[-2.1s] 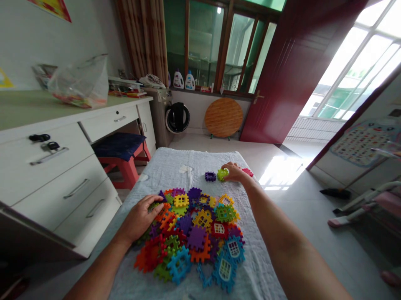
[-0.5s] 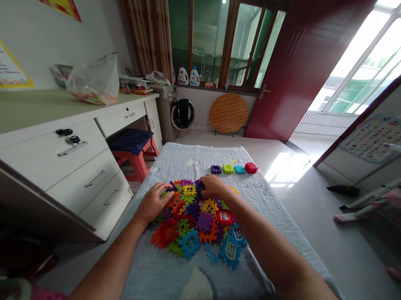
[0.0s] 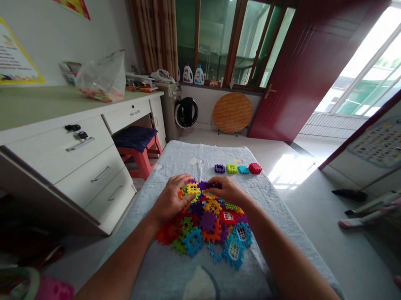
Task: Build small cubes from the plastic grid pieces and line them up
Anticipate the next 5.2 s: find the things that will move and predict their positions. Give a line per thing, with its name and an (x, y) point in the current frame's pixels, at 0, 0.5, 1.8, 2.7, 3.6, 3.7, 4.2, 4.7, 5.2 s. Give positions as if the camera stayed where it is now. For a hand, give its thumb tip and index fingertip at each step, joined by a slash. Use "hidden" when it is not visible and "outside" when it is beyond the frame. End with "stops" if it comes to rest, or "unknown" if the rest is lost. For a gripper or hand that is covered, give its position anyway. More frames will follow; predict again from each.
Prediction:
dark purple grid piece: (204, 186) (216, 188) (219, 193) (192, 184) (189, 184) (189, 184) (220, 161) (218, 168) (218, 167)
purple solid grid piece: (190, 182) (199, 178) (174, 185) stops
left hand: (193, 195)/(193, 179) (197, 179)/(198, 179) (180, 186)/(180, 183) (177, 183)/(179, 181) stops
right hand: (208, 191)/(205, 189) (217, 187)/(215, 183) (219, 200)/(219, 191) (191, 194)/(191, 184) (186, 194)/(187, 183) (186, 193)/(187, 183) (221, 167)/(219, 155) (221, 173)/(216, 162) (219, 174)/(216, 162)

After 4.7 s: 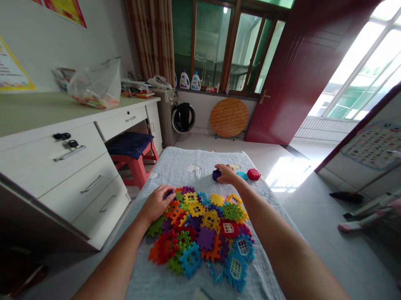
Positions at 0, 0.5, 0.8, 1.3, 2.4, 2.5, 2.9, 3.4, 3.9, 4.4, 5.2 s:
yellow open-frame grid piece: (234, 199) (234, 199) (234, 199) (234, 199) (238, 198) (236, 196) (238, 197) (240, 199) (239, 199) (229, 182) (206, 177)
yellow solid grid piece: (217, 200) (217, 200) (217, 200) (217, 200) (217, 200) (217, 200) (219, 198) (239, 196) (239, 196) (229, 180) (206, 176)
right hand: (219, 180)/(215, 168) (218, 181)/(214, 168) (220, 176)/(218, 163) (240, 201)/(237, 197) (242, 196)/(240, 195) (232, 196)/(230, 195) (220, 204)/(217, 192) (242, 202)/(239, 190) (239, 203)/(236, 190) (229, 189)/(226, 177) (207, 169)/(207, 161)

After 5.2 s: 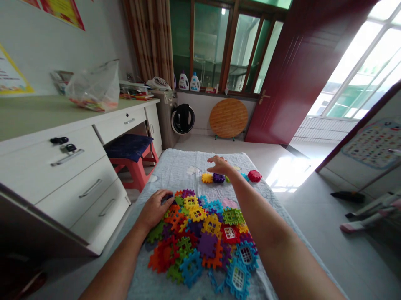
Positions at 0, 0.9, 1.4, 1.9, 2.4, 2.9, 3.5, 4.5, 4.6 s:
green window grid piece: (232, 216) (232, 216) (232, 216) (237, 208) (242, 201) stops
green grid piece: hidden hidden hidden (239, 217) (239, 217) (237, 215) (248, 203) (242, 200) (242, 200)
right hand: (208, 171)/(207, 163) (220, 169)/(219, 159) (241, 221)/(235, 205) unknown

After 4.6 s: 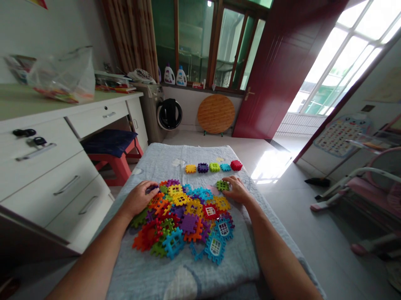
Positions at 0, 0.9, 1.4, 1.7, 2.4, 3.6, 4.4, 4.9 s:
green window grid piece: (222, 186) (201, 169) (176, 169) stops
green grid piece: (224, 187) (202, 170) (176, 170) (177, 172) (175, 170) (176, 170) hidden hidden
blue open-frame grid piece: (207, 195) (207, 195) hidden hidden hidden (201, 192) (213, 188) (214, 188)
right hand: (225, 192)/(222, 180) (202, 178)/(201, 167) (177, 175)/(176, 166) (176, 170)/(177, 162) (176, 175)/(175, 167) (208, 194)/(202, 188) (215, 187)/(210, 185) (207, 193)/(203, 181)

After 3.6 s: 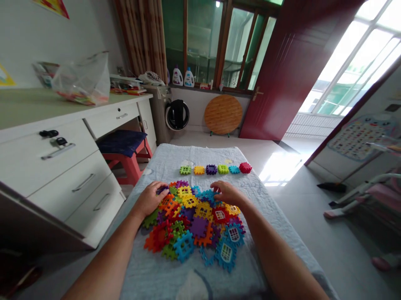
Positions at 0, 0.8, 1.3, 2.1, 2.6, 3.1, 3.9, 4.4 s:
blue open-frame grid piece: (211, 195) (223, 192) (224, 191) (224, 191) (223, 191) (234, 168) stops
blue window grid piece: (206, 197) (206, 197) (213, 191) (224, 190) (223, 190) (234, 168) stops
right hand: (218, 197)/(211, 191) (224, 190)/(220, 188) (217, 196)/(212, 183) (223, 197)/(224, 186) (221, 198)/(223, 186) (237, 175)/(234, 165) (237, 173)/(232, 166) (236, 171)/(231, 160)

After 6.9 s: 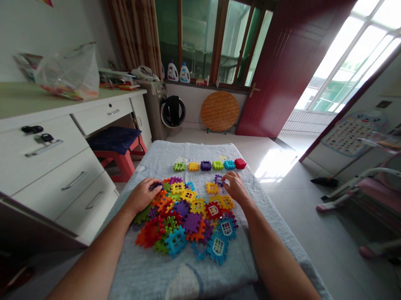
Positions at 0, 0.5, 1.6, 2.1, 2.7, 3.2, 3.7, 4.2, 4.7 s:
dark purple window grid piece: (219, 180) (221, 179) (206, 164) stops
yellow piece with white window: (226, 203) (226, 203) (226, 203) (226, 203) (227, 203) (232, 177) (230, 187) (215, 182) (214, 183)
right hand: (225, 183)/(222, 181) (221, 186)/(220, 177) (211, 169)/(209, 160) (213, 193)/(212, 184) (228, 204)/(226, 200) (233, 179)/(232, 178) (232, 192)/(230, 183) (216, 189)/(212, 179) (215, 191)/(212, 180)

